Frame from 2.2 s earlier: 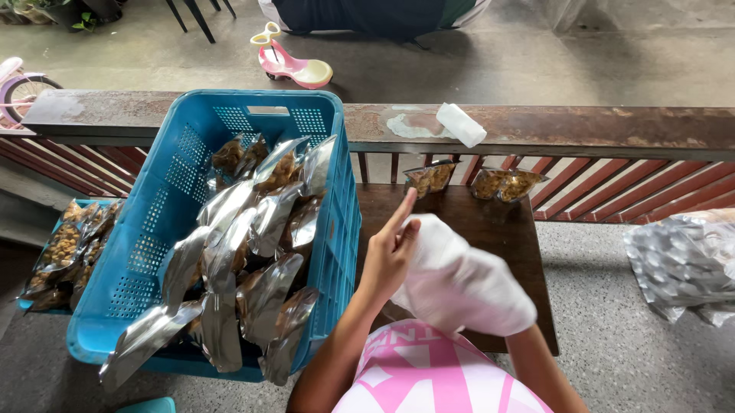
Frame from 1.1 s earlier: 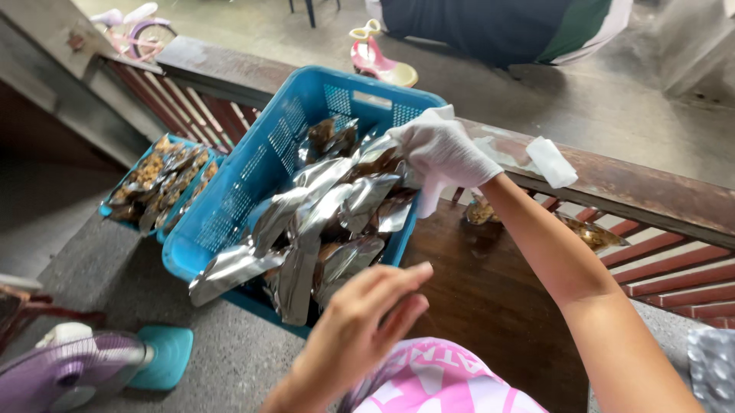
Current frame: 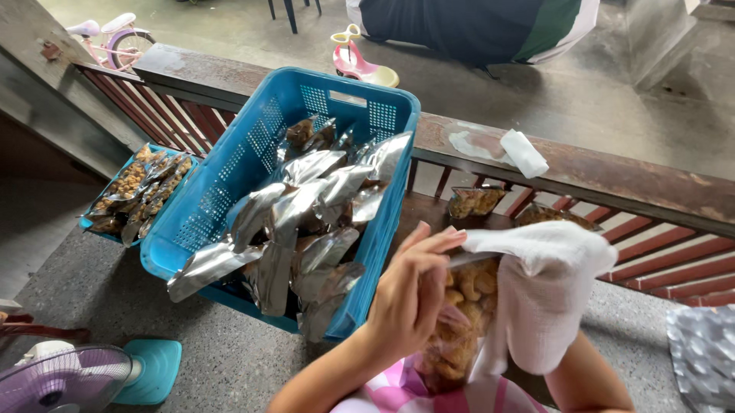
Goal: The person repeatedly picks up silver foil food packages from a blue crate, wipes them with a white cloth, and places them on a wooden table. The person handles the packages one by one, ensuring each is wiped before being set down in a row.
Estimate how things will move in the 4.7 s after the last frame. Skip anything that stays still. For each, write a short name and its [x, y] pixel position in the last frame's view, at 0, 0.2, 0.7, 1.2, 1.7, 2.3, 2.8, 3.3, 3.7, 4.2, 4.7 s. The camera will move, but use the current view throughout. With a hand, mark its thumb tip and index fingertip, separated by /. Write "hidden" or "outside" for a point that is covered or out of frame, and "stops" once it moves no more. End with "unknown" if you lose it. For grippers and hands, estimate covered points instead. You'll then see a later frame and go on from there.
white cloth: [549, 287] [533, 321] [580, 346] [588, 324] [564, 304] [524, 274] [544, 286] [541, 285] [563, 289] [532, 280] [540, 278]
silver foil snack pouch: [462, 315] [452, 300] [475, 314] [485, 319] [475, 312] [461, 305] [462, 300] [464, 304] [472, 304] [472, 316] [479, 315]
left hand: [441, 267]/[439, 256] [454, 246]/[458, 241] [491, 244]/[492, 249] [510, 249]/[511, 255] [501, 245]/[496, 254] [475, 235]/[492, 250] [473, 231]/[482, 248] [480, 234]/[488, 245] [480, 242]/[477, 247] [475, 257]/[488, 256] [484, 259]/[499, 251]
right hand: [496, 249]/[496, 230] [508, 276]/[511, 265] [551, 304]/[556, 298] [547, 299]/[552, 295] [525, 288]/[531, 286] [479, 247]/[490, 251] [506, 282]/[519, 273] [502, 288]/[513, 269] [520, 307]/[530, 280] [500, 301]/[509, 275] [492, 287]/[497, 252]

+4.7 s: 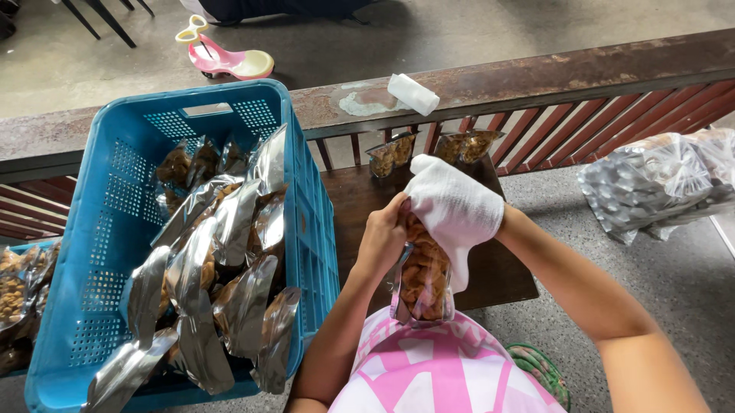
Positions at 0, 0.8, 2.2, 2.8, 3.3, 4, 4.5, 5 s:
white cloth: [455, 210] [463, 251] [437, 209] [475, 259] [454, 236] [459, 253] [470, 216] [459, 200]
silver foil snack pouch: [421, 266] [417, 237] [381, 173] [396, 188] [412, 215] [420, 189] [418, 193] [415, 200]
left hand: [406, 212]/[416, 199] [382, 181]/[370, 173] [402, 198]/[380, 178] [360, 188]/[394, 191] [385, 186]/[409, 179] [426, 223]/[382, 183] [431, 213]/[396, 178] [439, 224]/[418, 196]
right hand: [419, 238]/[409, 203] [428, 222]/[427, 191] [405, 189]/[412, 180] [434, 248]/[442, 197] [419, 207]/[419, 200] [438, 227]/[435, 212] [437, 194]/[444, 170] [418, 187]/[429, 153]

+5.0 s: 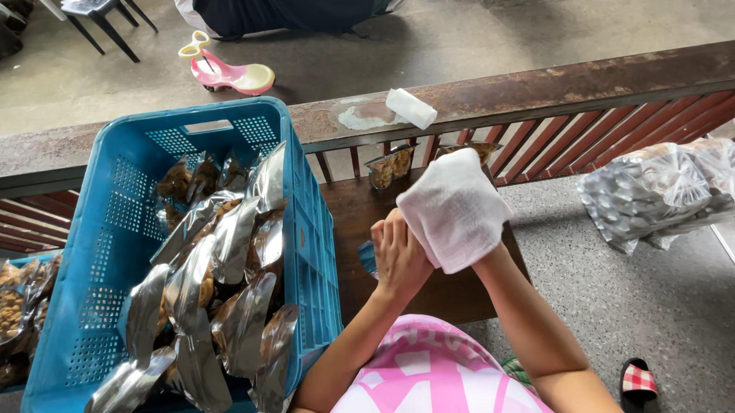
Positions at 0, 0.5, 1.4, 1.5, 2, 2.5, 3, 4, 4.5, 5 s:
white cloth: [455, 210] [458, 229] [446, 226] [447, 225] [474, 263] [475, 252] [429, 253] [491, 275] [547, 247] [542, 232]
silver foil snack pouch: [412, 210] [409, 216] [415, 201] [418, 207] [428, 168] stops
silver foil snack pouch: [270, 179] [270, 179] [270, 179] [270, 179] [270, 179] [270, 179] [270, 179] [409, 248] [461, 280] [458, 285]
left hand: [437, 234]/[415, 206] [420, 237]/[390, 202] [409, 199]/[401, 197] [421, 192]/[410, 196] [429, 167]/[420, 156] [442, 234]/[442, 226] [338, 213]/[327, 195] [365, 181]/[361, 173] [458, 199]/[450, 212] [468, 221]/[461, 208]
right hand: [415, 197]/[425, 164] [428, 218]/[435, 177] [415, 213]/[409, 198] [421, 225]/[425, 209] [463, 257]/[466, 252] [463, 261]/[470, 257] [429, 246]/[412, 244] [484, 249]/[446, 251] [530, 232]/[531, 204] [509, 229]/[501, 201]

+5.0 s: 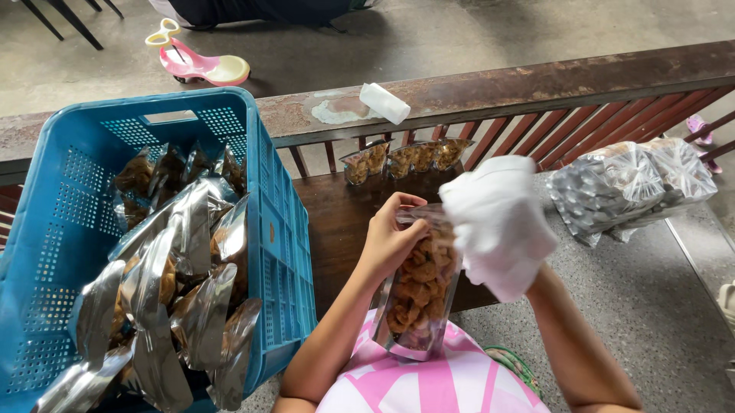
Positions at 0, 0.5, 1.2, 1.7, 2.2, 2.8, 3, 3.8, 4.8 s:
white cloth: [500, 226] [459, 212] [477, 217] [522, 209] [467, 220] [459, 213] [480, 226] [450, 247] [427, 219]
silver foil snack pouch: [420, 281] [425, 292] [430, 291] [437, 288] [433, 295] [426, 298] [412, 285] [418, 211] [385, 196]
left hand: [429, 216]/[424, 203] [421, 221]/[424, 222] [425, 215]/[436, 208] [428, 223]/[427, 220] [428, 220]/[429, 216] [417, 222]/[422, 217] [403, 208]/[404, 213] [414, 201]/[405, 176] [405, 233]/[399, 198]
right hand: [467, 223]/[461, 195] [439, 223]/[432, 200] [459, 219]/[452, 204] [509, 188]/[497, 179] [444, 222]/[439, 219] [439, 217]/[435, 218] [468, 214]/[457, 218] [421, 235]/[438, 206] [397, 221]/[408, 205]

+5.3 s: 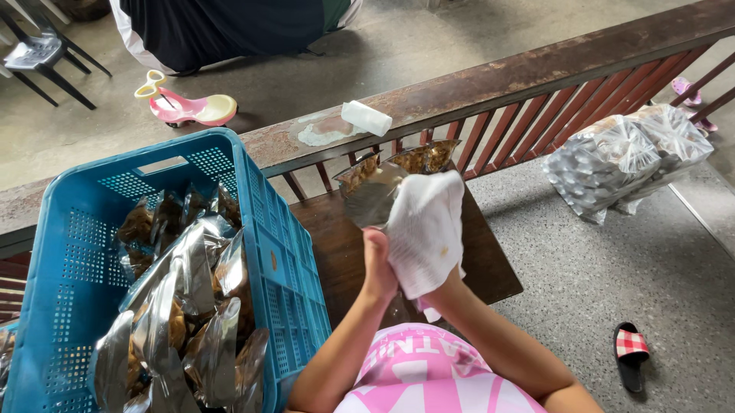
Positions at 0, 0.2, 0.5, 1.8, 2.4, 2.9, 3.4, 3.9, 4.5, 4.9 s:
white cloth: [426, 232] [419, 244] [427, 261] [420, 262] [429, 251] [457, 252] [458, 204] [457, 200] [395, 209] [295, 233]
silver foil snack pouch: [377, 201] [363, 200] [358, 212] [381, 196] [397, 196] [442, 216] [446, 170] [446, 153] [437, 165] [437, 165]
left hand: [366, 239]/[395, 210] [342, 229]/[372, 206] [311, 221]/[349, 202] [357, 215]/[359, 169] [378, 216]/[383, 176] [437, 209]/[435, 200] [429, 177]/[436, 164] [434, 164]/[429, 152] [373, 205]/[367, 195] [207, 267]/[170, 260]
right hand: [391, 236]/[399, 216] [387, 241]/[395, 220] [391, 245]/[400, 222] [392, 265]/[407, 224] [395, 254]/[412, 216] [463, 225]/[457, 221] [454, 169]/[449, 170] [447, 173]/[448, 172] [372, 213]/[369, 200] [276, 243]/[262, 222]

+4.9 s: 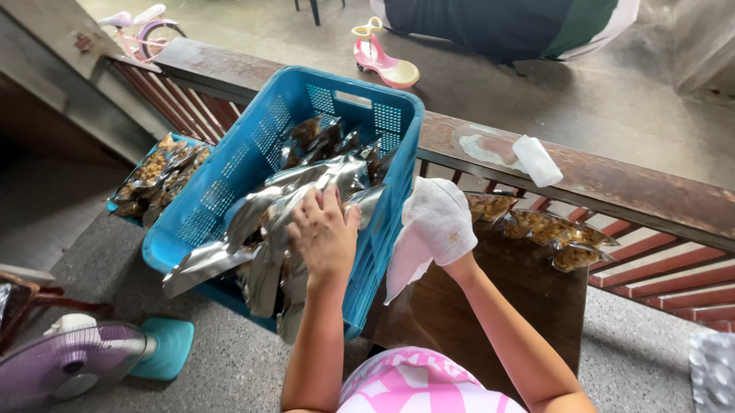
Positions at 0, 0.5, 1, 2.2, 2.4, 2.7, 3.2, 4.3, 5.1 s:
white cloth: [431, 229] [438, 247] [576, 318] [562, 343] [565, 348] [567, 347] [572, 357] [566, 307] [589, 294]
silver foil snack pouch: [339, 189] [340, 190] [492, 317] [487, 360] [488, 363] [494, 357] [490, 353] [490, 345] [504, 304]
left hand: [354, 208]/[335, 185] [341, 179]/[336, 177] [485, 222]/[479, 218] [513, 307]/[560, 285] [527, 300]/[560, 281] [532, 282]/[549, 279] [532, 279]/[547, 279] [511, 277]/[526, 271] [508, 226]/[509, 230]
right hand: [410, 226]/[413, 202] [422, 241]/[435, 210] [528, 295]/[553, 272] [547, 322]/[560, 294] [541, 332]/[541, 290] [553, 339]/[576, 312] [568, 338]/[577, 315] [540, 317]/[556, 281] [589, 277]/[585, 274]

